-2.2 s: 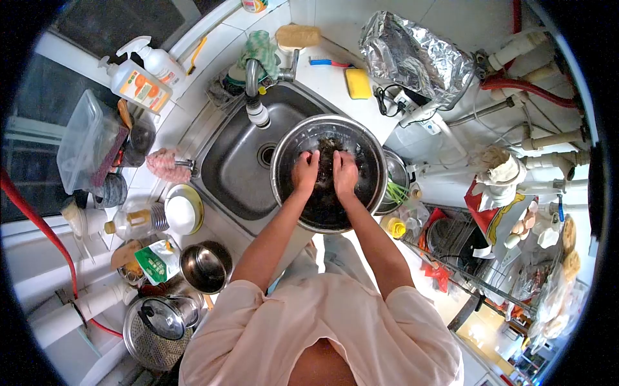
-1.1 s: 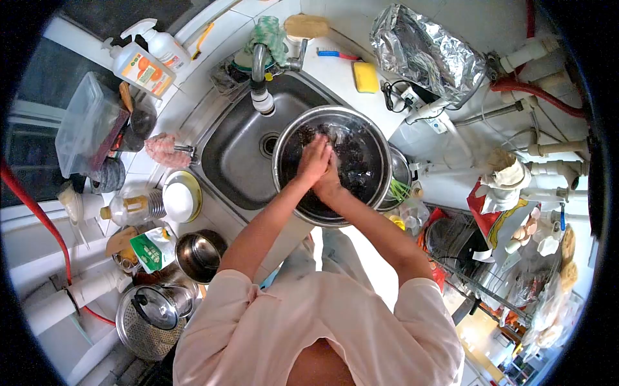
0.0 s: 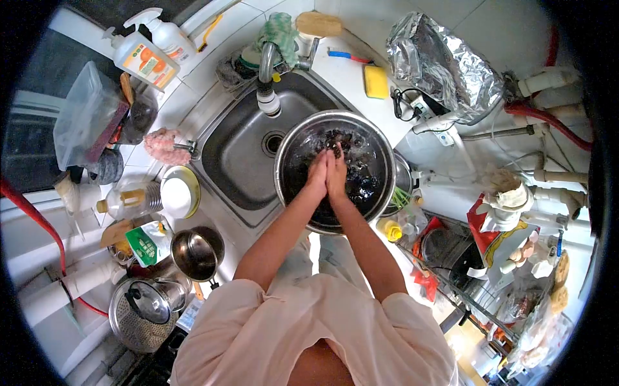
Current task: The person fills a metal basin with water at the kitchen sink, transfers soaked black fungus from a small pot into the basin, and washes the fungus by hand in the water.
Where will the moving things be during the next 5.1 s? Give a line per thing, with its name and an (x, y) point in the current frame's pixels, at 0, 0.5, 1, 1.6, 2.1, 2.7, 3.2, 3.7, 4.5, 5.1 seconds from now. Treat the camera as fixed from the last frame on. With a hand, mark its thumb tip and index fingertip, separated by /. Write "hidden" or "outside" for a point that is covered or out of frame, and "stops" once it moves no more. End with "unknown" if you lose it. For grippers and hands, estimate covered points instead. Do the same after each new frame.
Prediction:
soaked black fungus: (336, 171) (335, 174) (329, 178) (334, 173) (334, 175) (335, 172) (333, 172) (329, 181) stops
left hand: (324, 149)/(330, 147) (319, 152)/(329, 150) (317, 157)/(326, 159) (328, 156)/(333, 151) (324, 157)/(333, 156) (320, 151)/(326, 143) (312, 146)/(323, 146) (322, 156)/(314, 146) (322, 150)/(313, 137) (328, 143)/(322, 143)
right hand: (331, 153)/(336, 144) (331, 144)/(338, 138) (338, 166)/(336, 162) (336, 156)/(337, 154) (330, 153)/(334, 155) (326, 161)/(330, 150) (319, 161)/(319, 149) (334, 162)/(346, 150) (348, 153)/(358, 142) (339, 141)/(342, 143)

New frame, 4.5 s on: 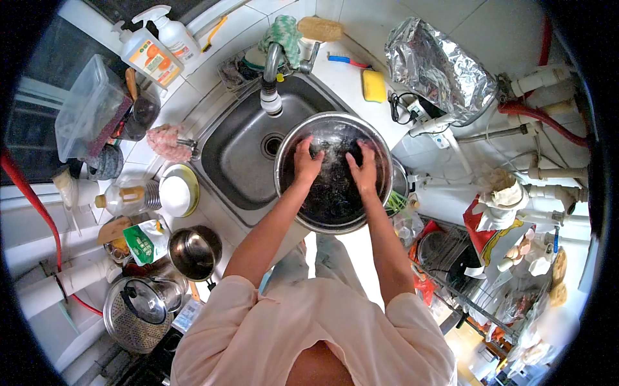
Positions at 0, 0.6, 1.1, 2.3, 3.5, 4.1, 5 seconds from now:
left hand: (321, 150)/(312, 138) (327, 144)/(321, 144) (319, 210)/(316, 175) (342, 189)/(343, 177) (338, 184)/(336, 178) (331, 161)/(325, 149) (332, 156)/(327, 148)
right hand: (347, 154)/(356, 143) (338, 141)/(341, 144) (339, 198)/(350, 175) (357, 168)/(349, 161) (345, 186)/(350, 188) (336, 163)/(341, 157) (332, 153)/(334, 146)

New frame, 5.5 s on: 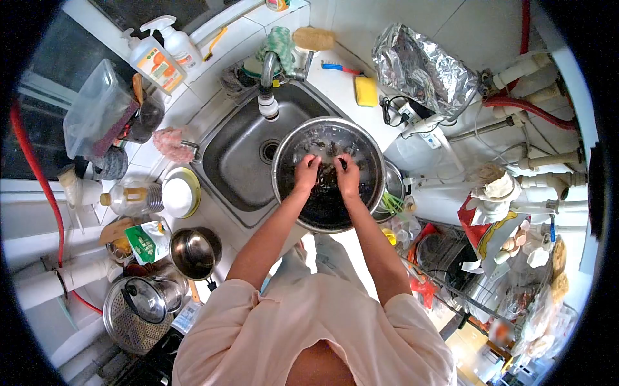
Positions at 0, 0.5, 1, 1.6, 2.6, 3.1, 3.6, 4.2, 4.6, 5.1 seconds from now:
left hand: (321, 159)/(318, 158) (316, 173)/(314, 170) (324, 179)/(323, 176) (329, 175)/(329, 174) (322, 184)/(306, 170) (316, 160)/(303, 157) (324, 159)/(320, 151) (319, 157)/(313, 163) (316, 182)/(297, 160) (326, 174)/(319, 170)
right hand: (337, 161)/(338, 159) (347, 176)/(348, 169) (332, 177)/(332, 176) (341, 177)/(342, 174) (331, 193)/(342, 177) (336, 162)/(344, 165) (325, 157)/(328, 153) (331, 160)/(333, 166) (345, 180)/(356, 168) (328, 166)/(332, 165)

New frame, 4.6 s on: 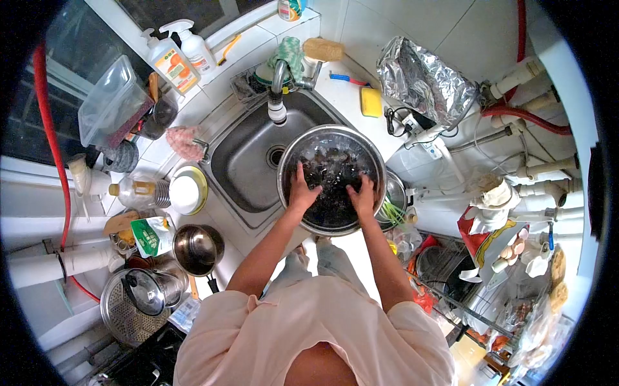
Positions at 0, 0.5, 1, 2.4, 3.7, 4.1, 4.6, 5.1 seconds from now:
left hand: (319, 186)/(302, 164) (329, 179)/(323, 176) (322, 163)/(312, 149) (327, 199)/(325, 177) (329, 172)/(319, 164) (318, 163)/(307, 157) (312, 181)/(310, 171) (301, 184)/(302, 179)
right hand: (347, 186)/(358, 175) (331, 172)/(335, 171) (342, 159)/(350, 150) (327, 195)/(332, 182) (332, 165)/(334, 165) (347, 161)/(354, 156) (324, 153)/(329, 142) (309, 155)/(313, 143)

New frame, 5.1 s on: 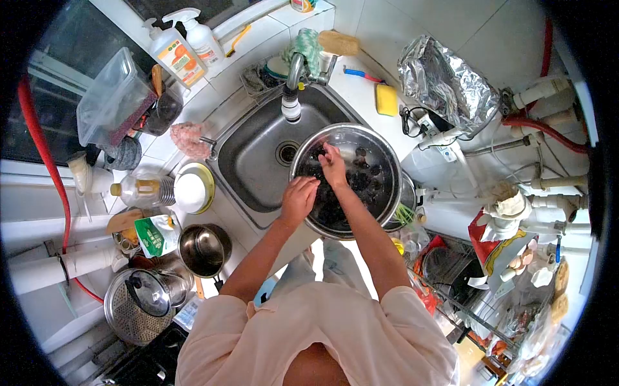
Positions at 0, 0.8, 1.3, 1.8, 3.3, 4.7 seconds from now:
left hand: (315, 187)/(317, 181) (316, 188)/(317, 184) (319, 191)/(319, 182) (338, 197)/(342, 184) (334, 162)/(327, 157) (325, 175)/(312, 164)
right hand: (322, 154)/(327, 142) (319, 157)/(324, 141) (320, 164)/(320, 150) (347, 207)/(350, 182) (368, 167)/(372, 164) (367, 175)/(375, 165)

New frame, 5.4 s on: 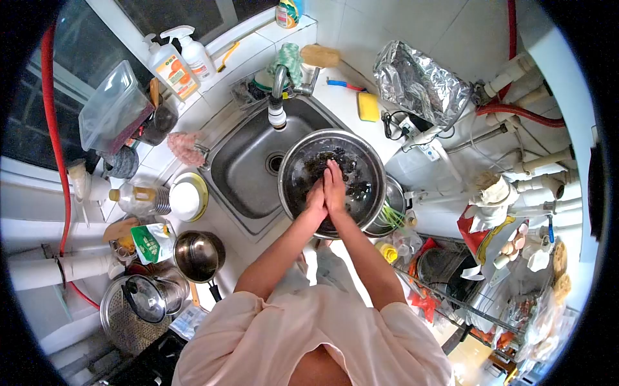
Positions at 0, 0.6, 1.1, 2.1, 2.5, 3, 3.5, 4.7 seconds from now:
left hand: (320, 177)/(329, 175) (314, 163)/(318, 159) (315, 153)/(319, 154) (312, 166)/(312, 163) (317, 177)/(318, 180) (317, 173)/(329, 173) (319, 175)/(315, 170) (321, 155)/(316, 151)
right hand: (327, 173)/(328, 163) (327, 163)/(329, 153) (324, 164)/(327, 157) (334, 166)/(338, 151) (334, 184)/(336, 181) (326, 166)/(325, 160) (338, 159)/(340, 151) (329, 159)/(332, 151)

